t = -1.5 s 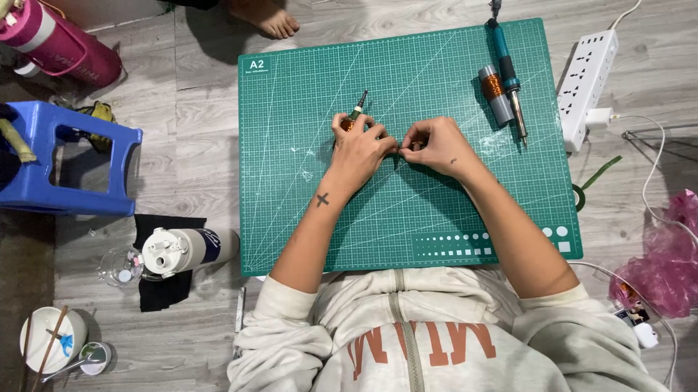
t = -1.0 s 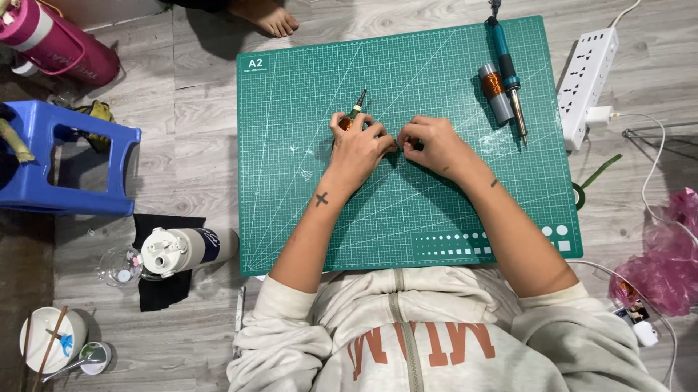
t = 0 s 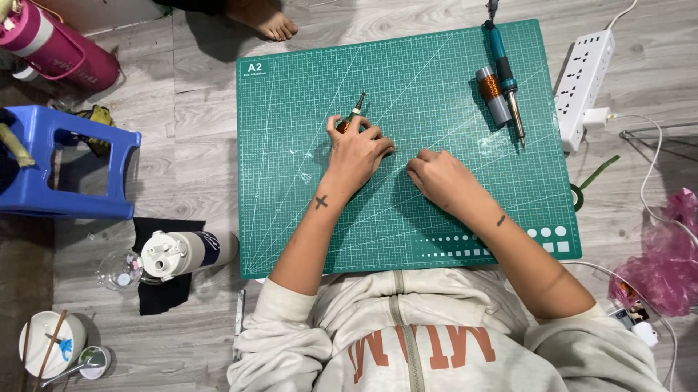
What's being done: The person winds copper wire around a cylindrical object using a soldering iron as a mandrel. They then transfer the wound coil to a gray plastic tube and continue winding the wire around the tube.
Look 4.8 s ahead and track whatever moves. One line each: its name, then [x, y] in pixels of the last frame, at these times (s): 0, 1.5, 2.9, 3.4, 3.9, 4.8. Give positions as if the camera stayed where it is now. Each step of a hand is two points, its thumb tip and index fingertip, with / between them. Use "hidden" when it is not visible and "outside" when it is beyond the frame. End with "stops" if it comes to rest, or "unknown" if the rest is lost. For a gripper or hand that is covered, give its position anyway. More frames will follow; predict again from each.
right hand: [411, 173]/[413, 169] [436, 172]/[445, 168] [407, 153]/[409, 152] [412, 153]/[413, 145] [407, 147]/[412, 146] [414, 156]/[416, 150]

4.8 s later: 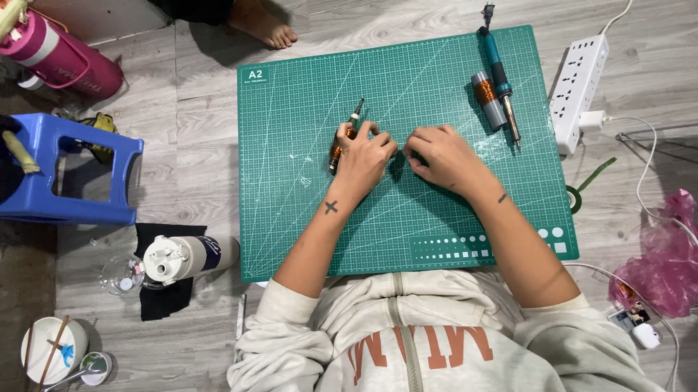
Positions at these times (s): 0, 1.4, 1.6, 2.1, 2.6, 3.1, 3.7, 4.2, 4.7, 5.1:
green-handled tool wound with copper wire: [347, 133] [349, 136] [348, 135] [348, 137] [351, 137] [352, 130] [361, 134] [360, 136] [376, 149] [397, 159]
left hand: [384, 142]/[390, 150] [389, 145]/[392, 148] [391, 147]/[393, 139] [351, 129]/[338, 118] [359, 144]/[343, 133] [366, 135]/[354, 118] [372, 145]/[368, 125] [370, 148]/[364, 127] [377, 163]/[374, 137] [398, 169]/[394, 141]
right hand: [412, 159]/[414, 153] [442, 150]/[441, 137] [439, 151]/[436, 137] [408, 146]/[407, 136] [385, 120]/[383, 118] [424, 123]/[433, 94] [384, 146]/[381, 131] [394, 157]/[393, 161] [399, 152]/[404, 156] [413, 124]/[413, 125]

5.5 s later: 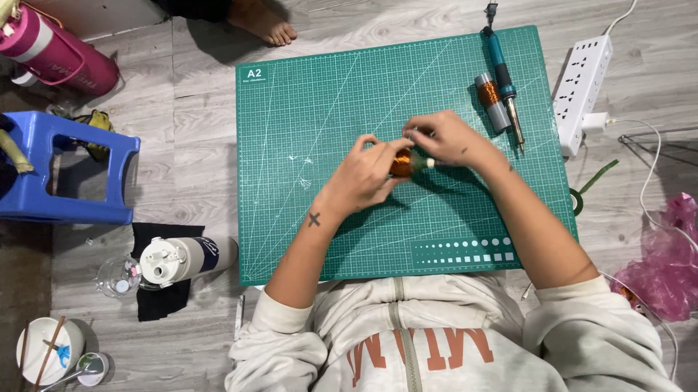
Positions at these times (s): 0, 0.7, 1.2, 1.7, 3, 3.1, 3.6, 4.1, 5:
green-handled tool wound with copper wire: [399, 163] [386, 156] [404, 168] [379, 150] [332, 118] [333, 118] [330, 118] [321, 115] [316, 114]
left hand: [408, 178]/[410, 140] [383, 168]/[388, 139] [400, 176]/[411, 152] [388, 160]/[391, 132] [350, 119]/[335, 98] [350, 120]/[335, 99] [349, 120]/[333, 99] [340, 114]/[325, 96] [335, 114]/[319, 95]
right hand: [413, 133]/[400, 133] [403, 148]/[407, 152] [414, 134]/[409, 131] [416, 125]/[409, 124] [422, 137]/[410, 129] [423, 134]/[409, 127] [432, 105]/[417, 90] [466, 88]/[467, 69] [454, 99]/[446, 97]

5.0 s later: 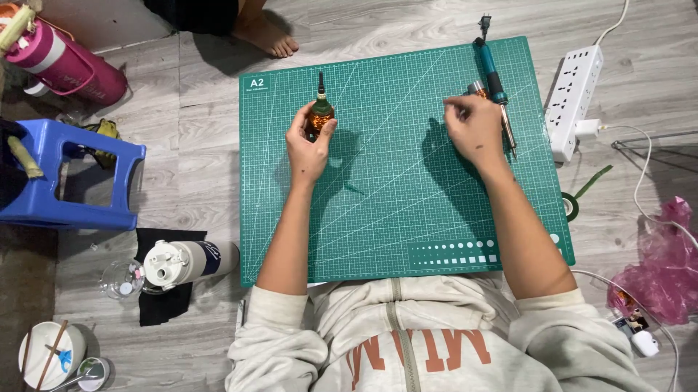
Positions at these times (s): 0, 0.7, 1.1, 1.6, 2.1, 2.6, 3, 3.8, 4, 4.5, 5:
green-handled tool wound with copper wire: [317, 120] [344, 132] [341, 130] [350, 133] [350, 137] [352, 137] [360, 135] [350, 137] stops
left hand: [336, 119]/[321, 102] [361, 135]/[346, 121] [356, 132]/[340, 122] [363, 141]/[343, 123] [358, 145]/[341, 124] [362, 145]/[343, 120] [375, 146]/[373, 114] [390, 143]/[391, 142] [392, 148]/[395, 145] [389, 141]/[393, 135] [394, 150]/[398, 146]
right hand: [450, 106]/[442, 104] [391, 159]/[386, 149] [388, 158]/[386, 155] [391, 151]/[394, 152] [395, 153]/[396, 154] [398, 147]/[398, 146] [399, 146]/[398, 145] [409, 139]/[408, 137] [403, 141]/[403, 141] [402, 150]/[399, 147] [409, 150]/[409, 146]

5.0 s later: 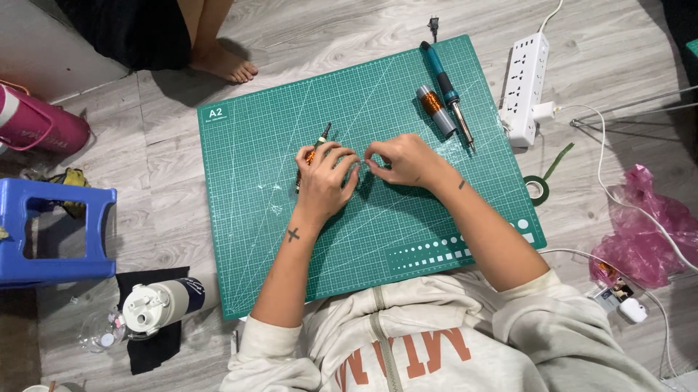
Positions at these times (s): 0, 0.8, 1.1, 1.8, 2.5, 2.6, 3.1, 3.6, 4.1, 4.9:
green-handled tool wound with copper wire: [311, 157] [311, 157] [311, 160] [314, 158] [311, 151] [303, 145] [272, 142] [305, 149] [329, 158] [315, 152]
left hand: [356, 164]/[360, 159] [356, 163]/[357, 165] [355, 168]/[355, 169] [325, 165]/[306, 157] [322, 155]/[306, 143] [315, 148]/[302, 137] [277, 137]/[279, 135] [320, 152]/[311, 138] [344, 166]/[332, 144] [328, 157]/[320, 142]
right hand: [372, 161]/[371, 157] [388, 156]/[387, 152] [400, 156]/[398, 152] [423, 167]/[418, 165] [440, 179]/[434, 177] [443, 179]/[436, 176] [469, 177]/[460, 172] [480, 199]/[470, 187] [367, 190]/[355, 163] [355, 175]/[351, 166]

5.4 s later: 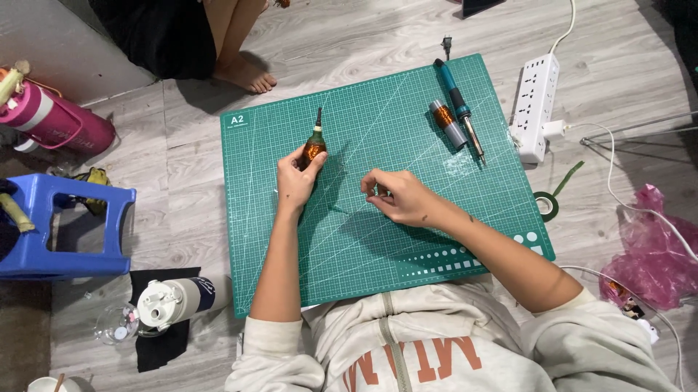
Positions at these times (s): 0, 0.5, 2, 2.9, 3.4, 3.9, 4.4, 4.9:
green-handled tool wound with copper wire: [313, 151] [299, 148] [330, 160] [363, 175] [372, 185] [360, 171] [350, 169] [374, 185]
left hand: [326, 155]/[318, 143] [311, 149]/[305, 142] [342, 170]/[331, 149] [361, 188]/[357, 177] [366, 196]/[366, 179] [363, 183]/[356, 173] [349, 183]/[353, 157] [367, 195]/[373, 175]
right hand: [369, 197]/[365, 192] [390, 210]/[384, 207] [367, 182]/[365, 182] [380, 172]/[366, 176] [382, 173]/[372, 173] [388, 174]/[386, 183] [371, 180]/[362, 181] [382, 165]/[378, 171]

